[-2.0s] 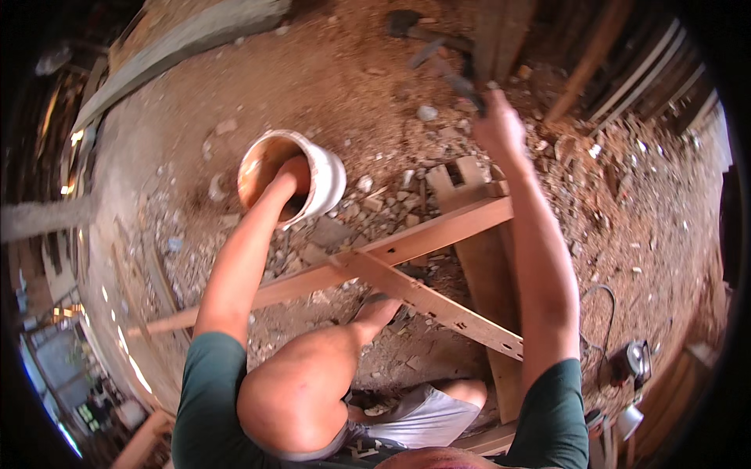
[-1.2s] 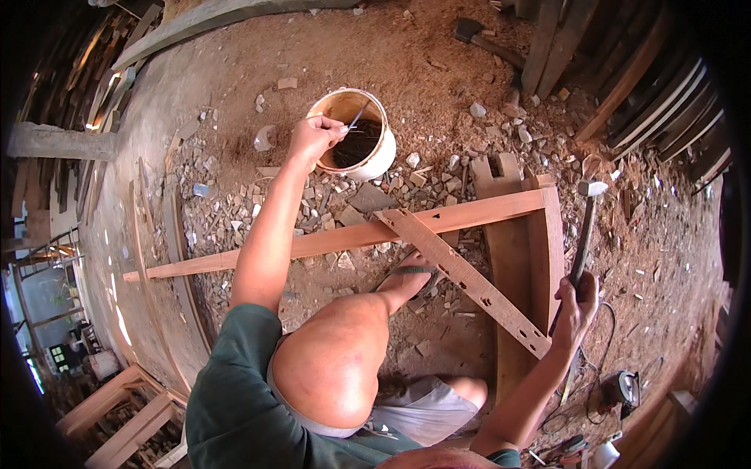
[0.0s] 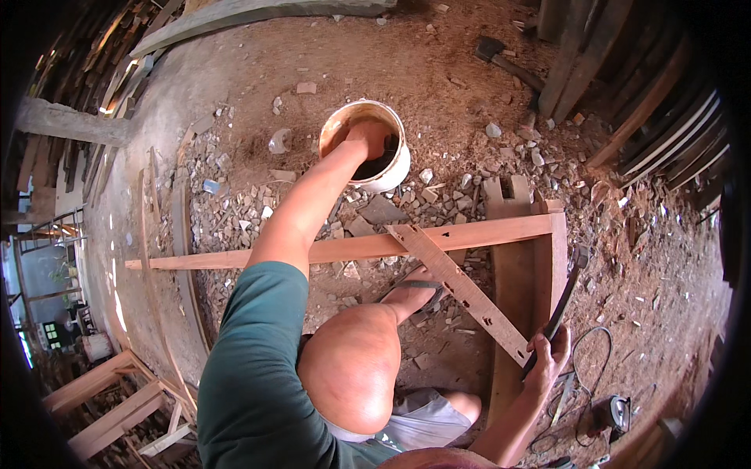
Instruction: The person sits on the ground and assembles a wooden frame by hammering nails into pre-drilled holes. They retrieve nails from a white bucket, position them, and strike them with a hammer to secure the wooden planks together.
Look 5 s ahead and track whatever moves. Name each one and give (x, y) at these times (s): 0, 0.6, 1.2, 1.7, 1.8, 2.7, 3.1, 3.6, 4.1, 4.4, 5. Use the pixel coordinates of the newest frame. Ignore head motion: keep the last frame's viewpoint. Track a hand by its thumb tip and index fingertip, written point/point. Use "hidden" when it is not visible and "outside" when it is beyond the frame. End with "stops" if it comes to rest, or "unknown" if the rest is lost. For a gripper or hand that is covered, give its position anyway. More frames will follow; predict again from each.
dark-handled hammer: (561, 305) (565, 310) (570, 312) (557, 306) (557, 304) (556, 311) (564, 395) (577, 367) (577, 370) (581, 352) (580, 353)
thin wooden slat with holes: (462, 288) (462, 288) (462, 288) (462, 288) (462, 288) (462, 288) (478, 301) (488, 301) (490, 299) (482, 291) (479, 293)
handful of nails: hidden hidden hidden (357, 138) (355, 136) (383, 160) hidden hidden hidden hidden hidden
left hand: (384, 142)/(389, 139) (381, 144)/(378, 146) (367, 142)/(362, 140) (352, 134)/(358, 130) (349, 133)/(364, 125) (381, 138)/(395, 140) (394, 211)/(387, 205) (392, 218)/(385, 211) (395, 216)/(392, 209) (372, 215)/(371, 208) (365, 216)/(364, 211)
right hand: (541, 335)/(547, 325) (541, 339)/(551, 327) (545, 342)/(554, 332) (533, 337)/(540, 330) (532, 338)/(541, 328) (514, 340)/(524, 339) (546, 399)/(545, 407) (556, 372)/(559, 373) (557, 369)/(560, 373) (559, 357)/(560, 359) (559, 356)/(561, 358)

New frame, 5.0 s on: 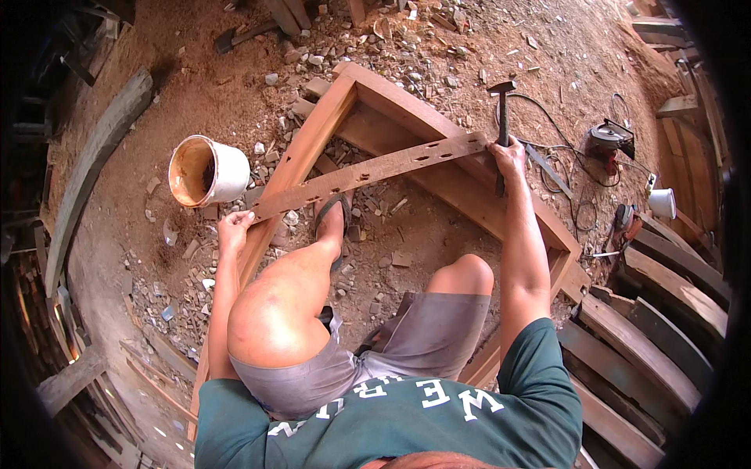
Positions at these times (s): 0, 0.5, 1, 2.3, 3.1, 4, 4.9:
dark-handled hammer: (502, 124) (508, 128) (508, 131) (556, 125) (487, 198) (507, 123) (528, 135)
left hand: (252, 214)/(250, 213) (258, 208)/(257, 207) (258, 206)/(255, 208) (170, 141)/(185, 102) (418, 208)/(426, 188) (257, 204)/(252, 202) (250, 208)/(252, 208)
right hand: (489, 144)/(495, 144) (496, 148)/(502, 148) (496, 149)/(502, 148) (506, 147)/(511, 139) (440, 235)/(451, 234) (497, 145)/(503, 141) (510, 153)/(518, 154)

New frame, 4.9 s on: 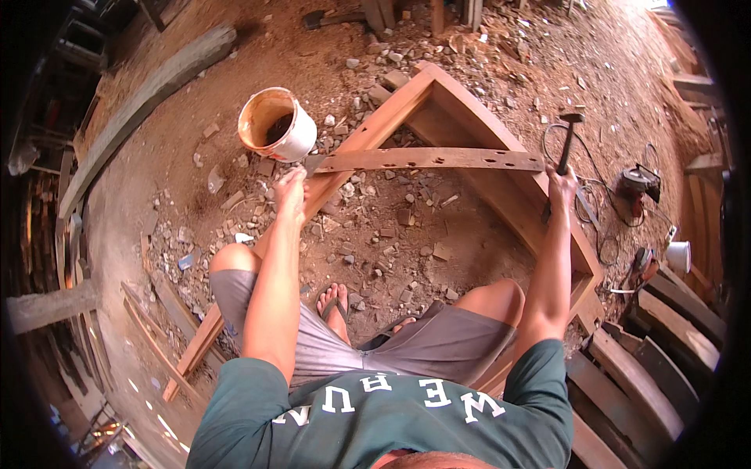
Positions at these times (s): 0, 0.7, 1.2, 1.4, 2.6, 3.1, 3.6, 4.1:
dark-handled hammer: (564, 152) (417, 184) (418, 180) (418, 180) (400, 183) (371, 178) (349, 166) (354, 172)
thin wooden slat with holes: (429, 157) (400, 156) stops
handful of nails: hidden (397, 206) (380, 205) (383, 214) hidden hidden hidden hidden
left hand: (306, 172)/(307, 173) (397, 204)/(399, 184) (371, 191)/(384, 185) (376, 199)/(389, 197) (334, 156)/(332, 155) (335, 160)/(332, 157) stops
right hand: (548, 166)/(555, 169) (397, 214)/(404, 210) (392, 208)/(401, 206) (392, 208)/(402, 206) (389, 215)/(398, 216) (378, 205)/(385, 186) (367, 197)/(367, 167) (370, 198)/(373, 171)

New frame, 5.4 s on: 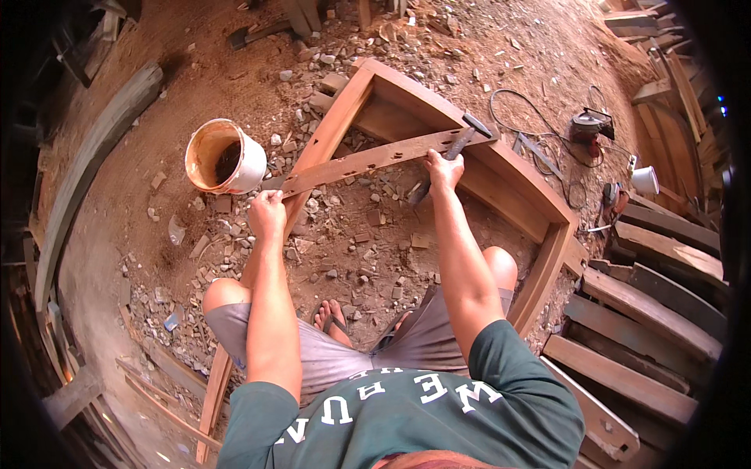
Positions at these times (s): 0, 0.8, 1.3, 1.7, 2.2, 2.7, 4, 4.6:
dark-handled hammer: (455, 148) (454, 147) (344, 191) (323, 185) (329, 189) (329, 179) (320, 187) (321, 188)
right hand: (431, 149)/(444, 152) (432, 151)/(443, 153) (355, 213)/(359, 196) (339, 208)/(339, 183) (338, 211)/(338, 189) (340, 209)/(341, 193) (338, 211)/(347, 202) (335, 206)/(343, 198)

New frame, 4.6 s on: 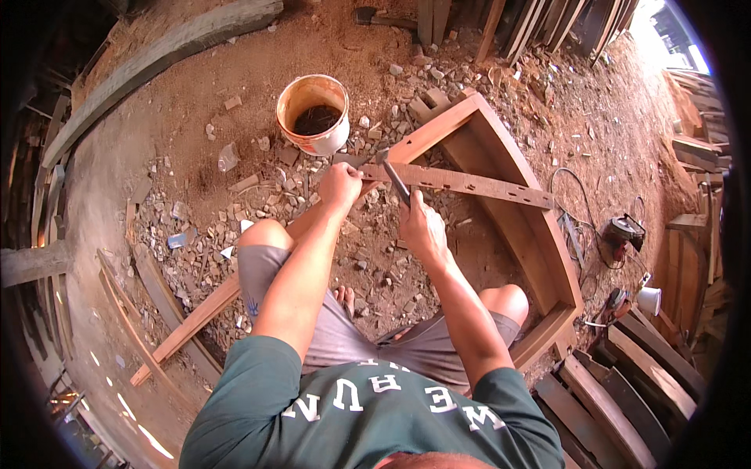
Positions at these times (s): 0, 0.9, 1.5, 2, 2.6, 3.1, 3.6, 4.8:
dark-handled hammer: (397, 183) (423, 216) (480, 205) (543, 216) (562, 268) (546, 276) (557, 253) (551, 221)
handful of nails: hidden (400, 227) (447, 218) (485, 225) hidden hidden hidden hidden
left hand: (359, 169)/(352, 173) (398, 213)/(404, 207) (451, 207)/(458, 194) (491, 207)/(493, 205) (538, 228)/(535, 225) (536, 198)/(535, 195) stops
right hand: (402, 204)/(412, 201) (405, 236)/(419, 233) (462, 224)/(472, 224) (520, 222)/(527, 227) (546, 261)/(547, 267) (531, 275)/(532, 281) (548, 259)/(553, 256) (545, 242)/(555, 230)

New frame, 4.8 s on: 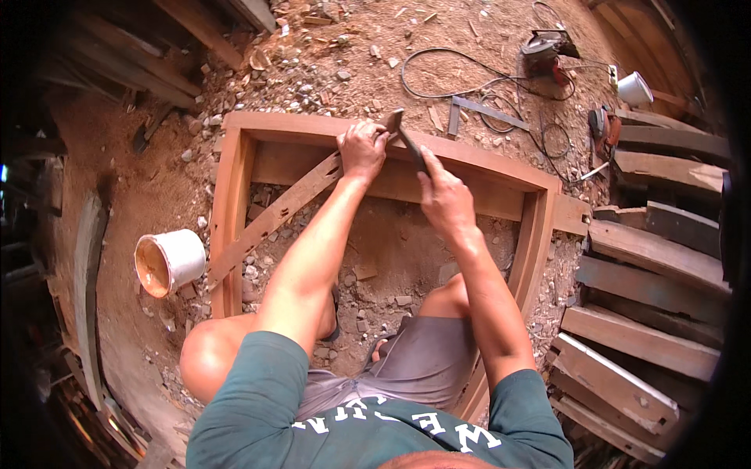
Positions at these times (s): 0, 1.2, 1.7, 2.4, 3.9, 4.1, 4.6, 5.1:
dark-handled hammer: (411, 148) (404, 239) stops
thin wooden slat with holes: (296, 197) (301, 212) stops
metal try square: (481, 110) (481, 110) (481, 110) (491, 113) (286, 159) (289, 153) (287, 147) (284, 147)
left hand: (385, 132)/(381, 129) (279, 164)/(287, 159) (294, 168)/(311, 155) (185, 219)/(186, 206) (217, 331)/(220, 327) (226, 338)/(232, 337) (259, 318)/(260, 318) (309, 276)/(306, 277)
right hand: (423, 177)/(427, 152) (420, 246)/(414, 235) (417, 256)/(414, 241) (451, 116)/(465, 123) (255, 185)/(261, 185) (255, 175)/(260, 175) (255, 169)/(261, 173) (255, 168)/(261, 173)

